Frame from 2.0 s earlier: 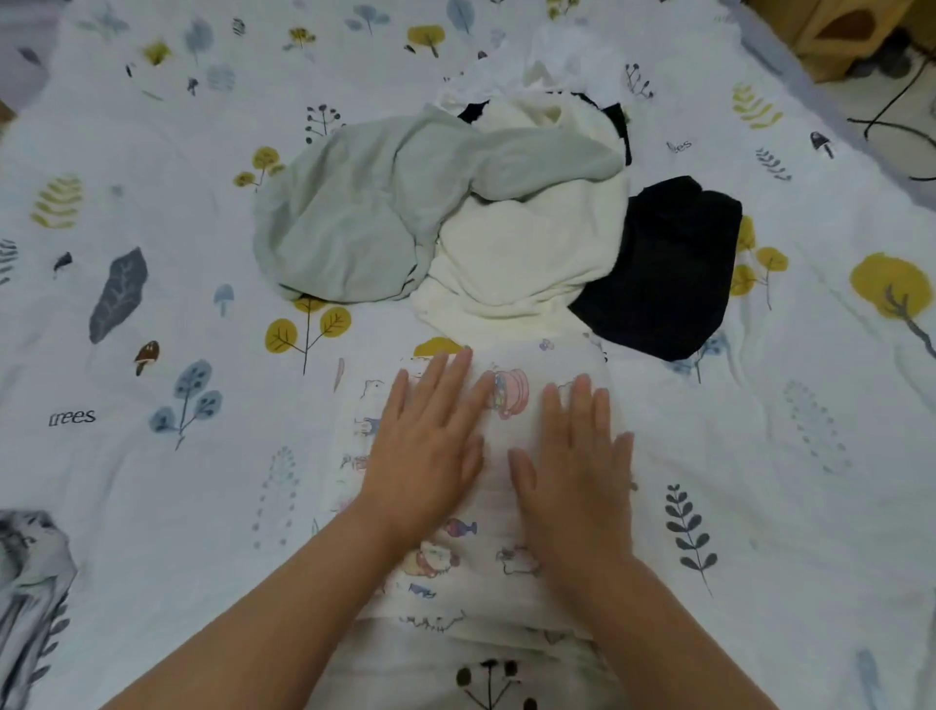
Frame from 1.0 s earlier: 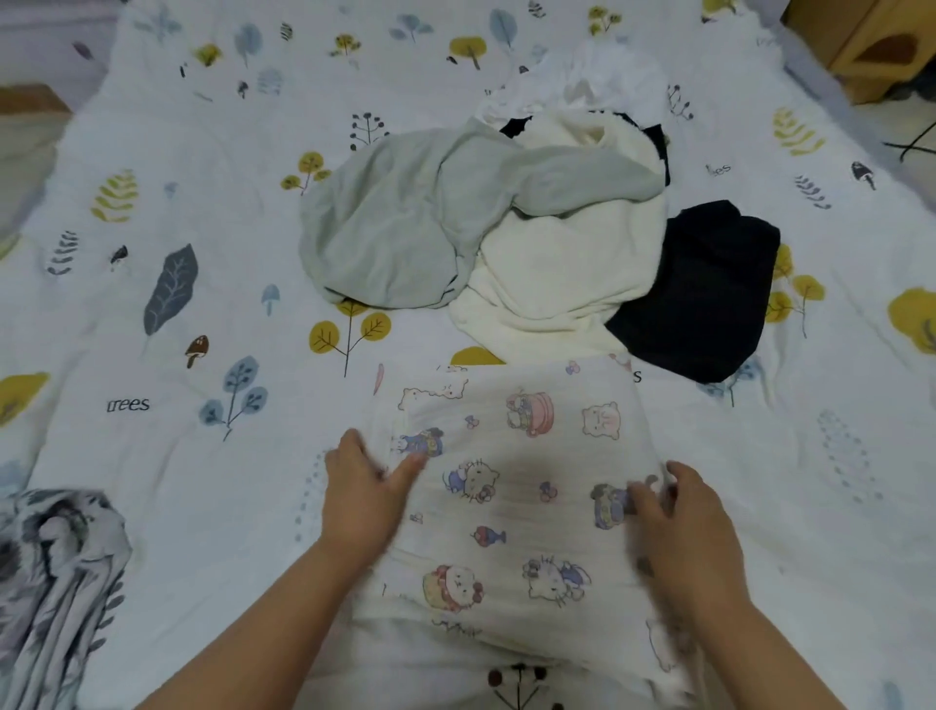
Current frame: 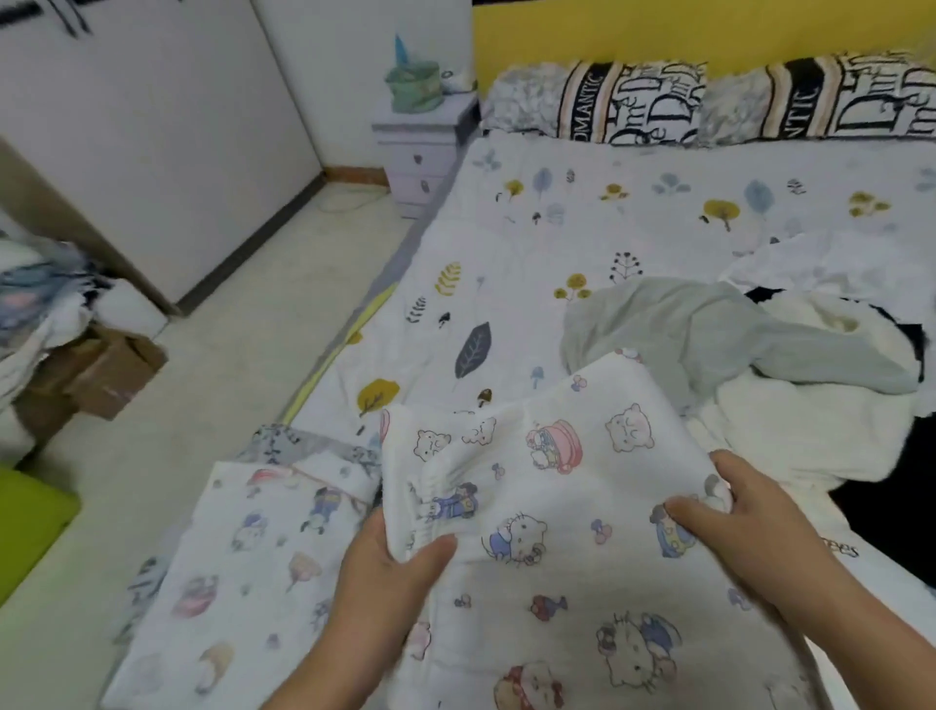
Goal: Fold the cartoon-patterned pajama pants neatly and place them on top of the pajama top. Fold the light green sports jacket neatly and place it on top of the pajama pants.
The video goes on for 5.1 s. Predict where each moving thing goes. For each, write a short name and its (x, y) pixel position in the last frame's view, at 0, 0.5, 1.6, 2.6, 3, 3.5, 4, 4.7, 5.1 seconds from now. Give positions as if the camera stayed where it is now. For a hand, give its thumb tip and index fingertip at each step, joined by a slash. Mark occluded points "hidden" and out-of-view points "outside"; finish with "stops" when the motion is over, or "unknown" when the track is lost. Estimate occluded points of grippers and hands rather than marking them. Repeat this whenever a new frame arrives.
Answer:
white cartoon-patterned pajama pants: (570, 571) (246, 585) (143, 575) (143, 575) hidden hidden hidden hidden hidden
light green sports jacket: (702, 337) (702, 337) (702, 337) (702, 337) (702, 337) (702, 337) (702, 337) (702, 337) (683, 347)
left hand: (451, 541)/(446, 507) (163, 685)/(129, 666) (231, 574)/(197, 548) (203, 505)/(201, 518) (425, 373)/(425, 394) outside outside (664, 402)/(662, 375) (646, 397)/(641, 382)
right hand: (670, 501)/(686, 503) (286, 461)/(289, 444) (250, 533)/(247, 487) (234, 514)/(252, 511) (551, 446)/(551, 426) outside outside (781, 395)/(763, 363) (704, 397)/(706, 375)

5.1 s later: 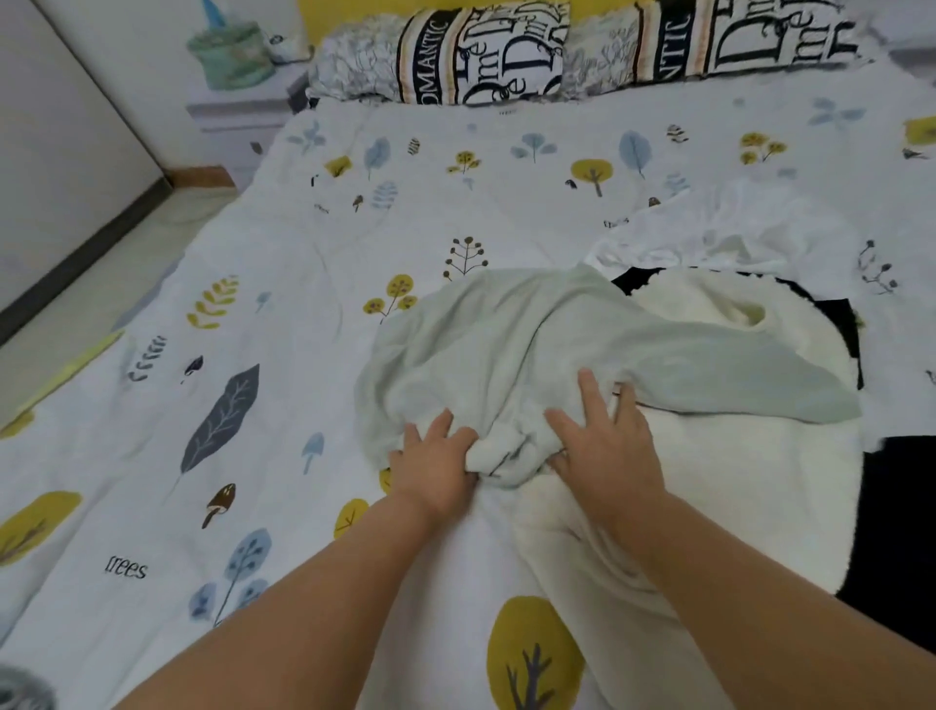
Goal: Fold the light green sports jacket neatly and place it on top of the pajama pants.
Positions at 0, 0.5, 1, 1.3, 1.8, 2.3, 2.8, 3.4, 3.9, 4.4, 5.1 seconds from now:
light green sports jacket: (541, 366) (504, 394) hidden hidden hidden hidden hidden hidden hidden hidden hidden
left hand: (475, 464)/(473, 436) (404, 321)/(400, 385) unknown
right hand: (555, 459)/(556, 420) (594, 387)/(635, 451) unknown

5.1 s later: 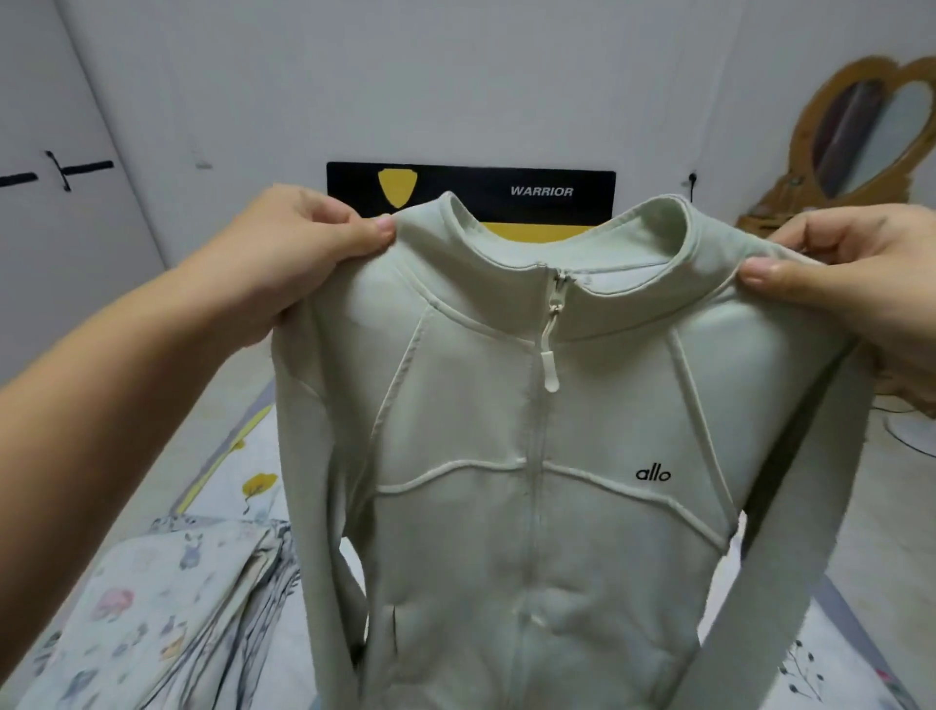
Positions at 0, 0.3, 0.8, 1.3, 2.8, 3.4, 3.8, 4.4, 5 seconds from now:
light green sports jacket: (538, 505) (513, 529) (501, 512) (499, 522) (492, 533) (498, 543) (500, 559) (500, 571) (497, 575)
left hand: (403, 215)/(381, 266) (427, 347)/(412, 371) (441, 429)/(435, 443) (446, 443)/(445, 453) (419, 506)/(415, 508) (444, 493)/(436, 483) (502, 544)/(498, 518) (453, 623)/(432, 600) (409, 667)/(395, 677)
right hand: (740, 261)/(734, 272) (612, 378)/(626, 386) (560, 439)/(566, 445) (539, 445)/(543, 453) (534, 543)/(549, 526) (603, 497)/(622, 497) (633, 564)/(637, 552) (588, 653)/(593, 648) (614, 689)/(620, 682)

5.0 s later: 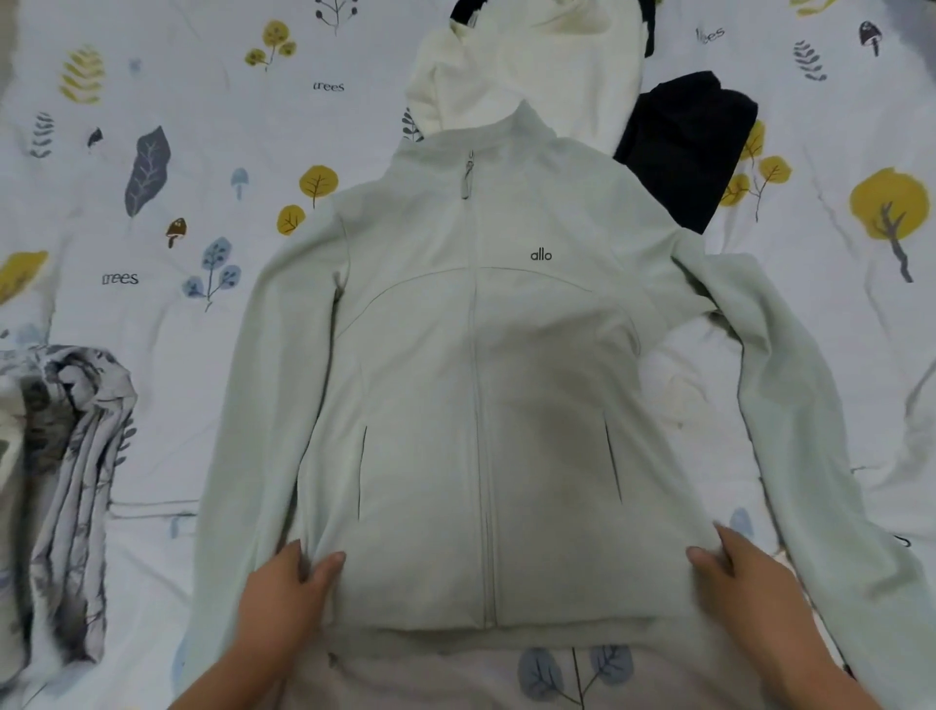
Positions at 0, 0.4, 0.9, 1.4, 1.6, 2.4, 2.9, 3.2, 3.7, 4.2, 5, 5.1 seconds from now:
light green sports jacket: (480, 388) (492, 409) (490, 399) (494, 387) (497, 368) (496, 369) (498, 368) (487, 365) (505, 336) (503, 339) (519, 357) (517, 361)
left hand: (337, 555)/(310, 584) (289, 584)/(283, 594) (467, 459)/(445, 420) (545, 364)/(541, 348) (635, 281)/(649, 265) (598, 170)/(612, 172) (584, 252)/(584, 259) (527, 270)/(524, 277) (578, 187)/(576, 197) (628, 185)/(625, 156) (554, 425)/(524, 434) (554, 459)/(542, 449)
right hand: (689, 552)/(695, 527) (727, 593)/(737, 578) (567, 435)/(597, 379) (761, 401)/(825, 370) (745, 457)/(838, 435) unknown

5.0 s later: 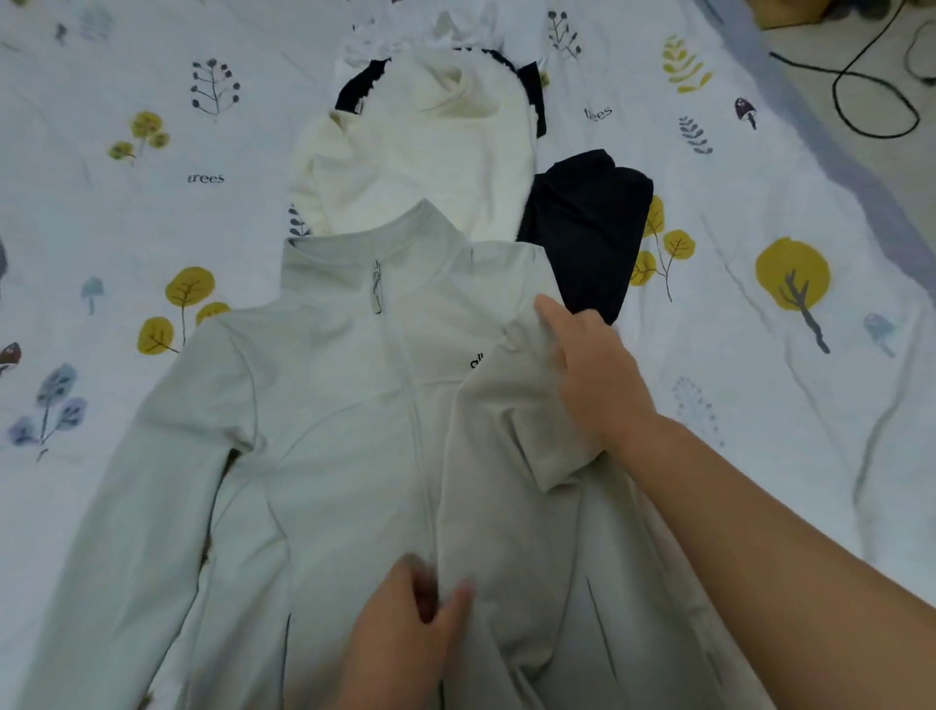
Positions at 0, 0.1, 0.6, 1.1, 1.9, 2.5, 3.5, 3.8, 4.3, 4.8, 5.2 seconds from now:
light green sports jacket: (424, 490) (424, 493) (423, 504) (416, 523) (449, 514) (347, 587) (428, 513) (404, 531) (432, 525) (427, 532) (423, 536)
left hand: (473, 573)/(439, 588) (477, 617)/(463, 601) outside (311, 671)/(296, 625) (36, 693)/(24, 667) (57, 585)/(43, 607) (213, 413)/(231, 388) (284, 394)/(281, 398) (339, 386)/(342, 380) (309, 384)/(298, 377) (493, 507)/(493, 486)
right hand: (560, 343)/(542, 292) (541, 343)/(504, 291) (527, 322)/(535, 300) (464, 436)/(496, 364) (222, 690)/(210, 644) outside (408, 568)/(420, 524) (588, 653)/(537, 623) (611, 675)/(614, 675) outside outside/(687, 684)

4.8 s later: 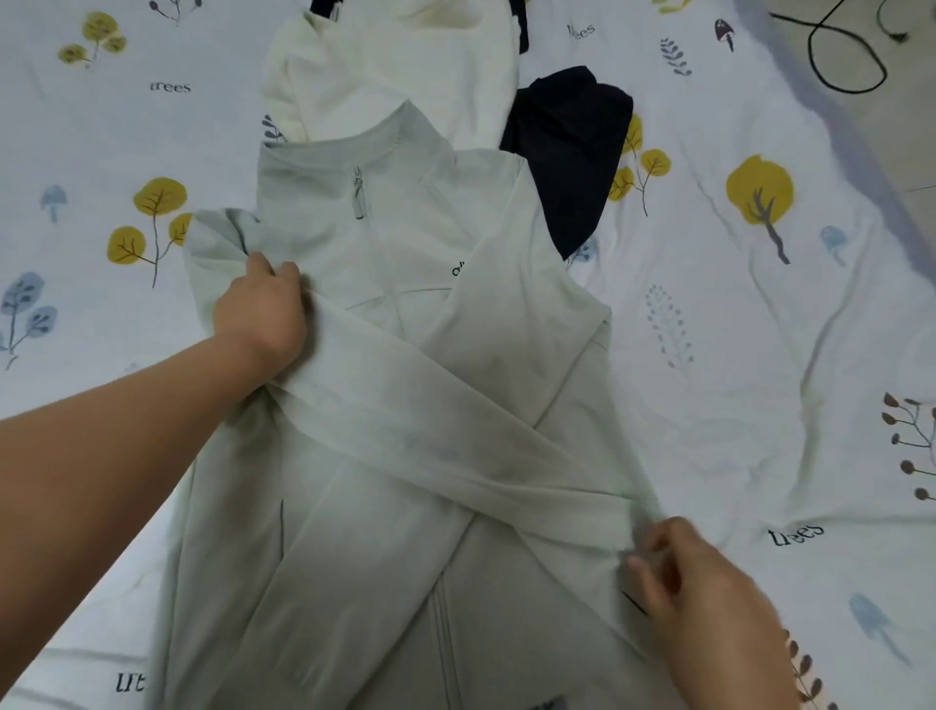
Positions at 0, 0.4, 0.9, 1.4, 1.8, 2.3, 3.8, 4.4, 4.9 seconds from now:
light green sports jacket: (412, 425) (410, 426) (412, 427) (414, 427) (413, 424) (417, 418) (369, 356) (373, 336) (387, 340)
left hand: (291, 289)/(279, 284) (476, 399)/(475, 384) (500, 476)/(490, 448) (493, 495)/(491, 497) (507, 527)/(492, 521) (493, 467)/(479, 392) (181, 381)/(166, 406) (163, 296)/(155, 275) (256, 268)/(234, 223)
right hand: (624, 559)/(633, 553) (639, 570)/(650, 544) (660, 601)/(693, 576) (692, 570)/(724, 589) (691, 590)/(721, 656) (573, 514)/(591, 498) (225, 178)/(210, 173) (273, 282)/(284, 254) (326, 344)/(330, 312)

